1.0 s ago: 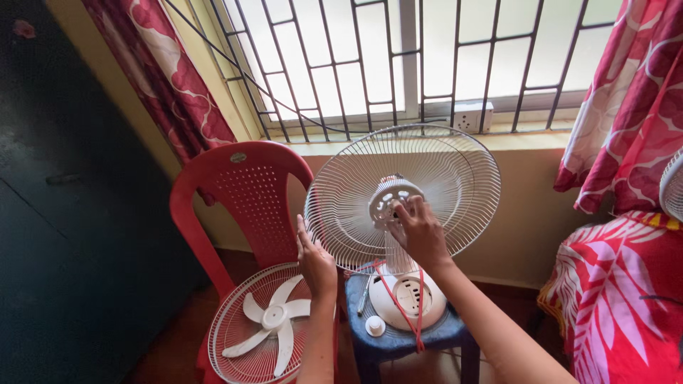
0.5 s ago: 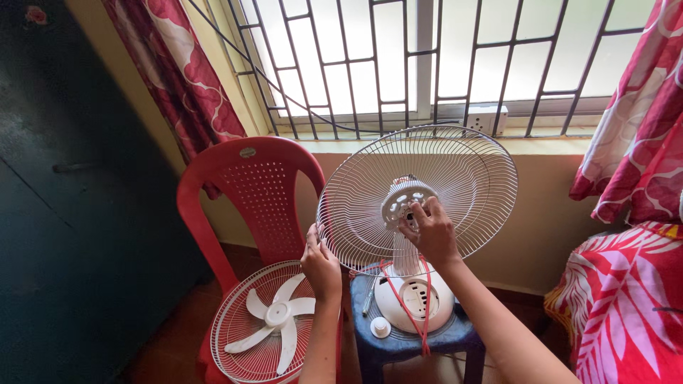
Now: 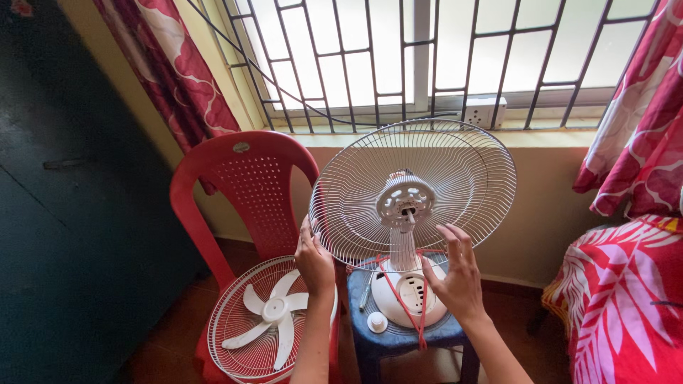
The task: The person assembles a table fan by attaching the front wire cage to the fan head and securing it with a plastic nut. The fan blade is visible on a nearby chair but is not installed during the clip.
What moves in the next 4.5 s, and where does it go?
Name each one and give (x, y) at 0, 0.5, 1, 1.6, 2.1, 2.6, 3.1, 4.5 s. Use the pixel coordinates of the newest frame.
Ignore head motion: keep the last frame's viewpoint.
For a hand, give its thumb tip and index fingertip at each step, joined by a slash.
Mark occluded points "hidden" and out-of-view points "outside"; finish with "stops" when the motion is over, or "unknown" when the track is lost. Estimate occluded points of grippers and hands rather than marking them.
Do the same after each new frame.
white five-blade fan propeller: (274, 309) (274, 309) (274, 309) (274, 309) (274, 309) (274, 309) (275, 309) (449, 284)
left hand: (316, 233)/(304, 214) (374, 239)/(376, 218) (385, 226)/(382, 203) (382, 250)/(375, 215) (360, 294)/(337, 263) (329, 319)/(299, 301) (298, 333)/(272, 329) (422, 299)/(417, 289)
right hand: (421, 259)/(439, 225) (411, 237)/(420, 208) (394, 214)/(406, 204) (419, 245)/(434, 213) (444, 284)/(458, 245) (434, 299)/(439, 260) (447, 310)/(449, 269) (427, 307)/(477, 260)

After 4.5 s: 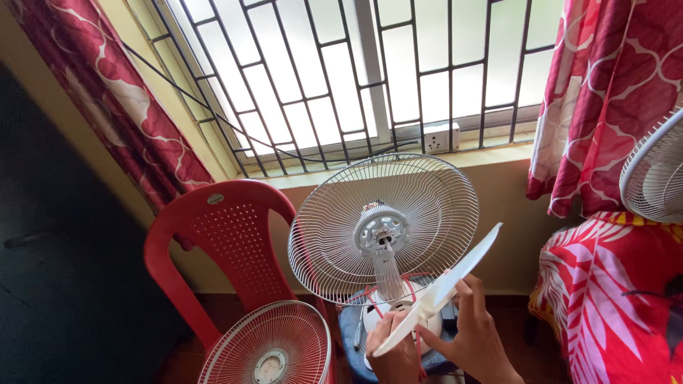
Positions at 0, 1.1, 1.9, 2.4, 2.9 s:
white wire fan cage: (383, 227) (378, 224) (374, 226) (366, 223) (366, 224)
white table fan body: (392, 299) (388, 299) (383, 302) (373, 301) (371, 302)
white five-blade fan propeller: (432, 299) (434, 287) (401, 262) (400, 251) (393, 252)
left hand: (412, 319)/(406, 310) (297, 247)/(297, 231) (306, 255)/(300, 233) (321, 268)/(312, 239) (325, 271)/(316, 240)
right hand: (417, 325)/(454, 272) (440, 315)/(451, 278) (415, 280)/(434, 243) (429, 271)/(439, 227) (419, 267)/(426, 232)

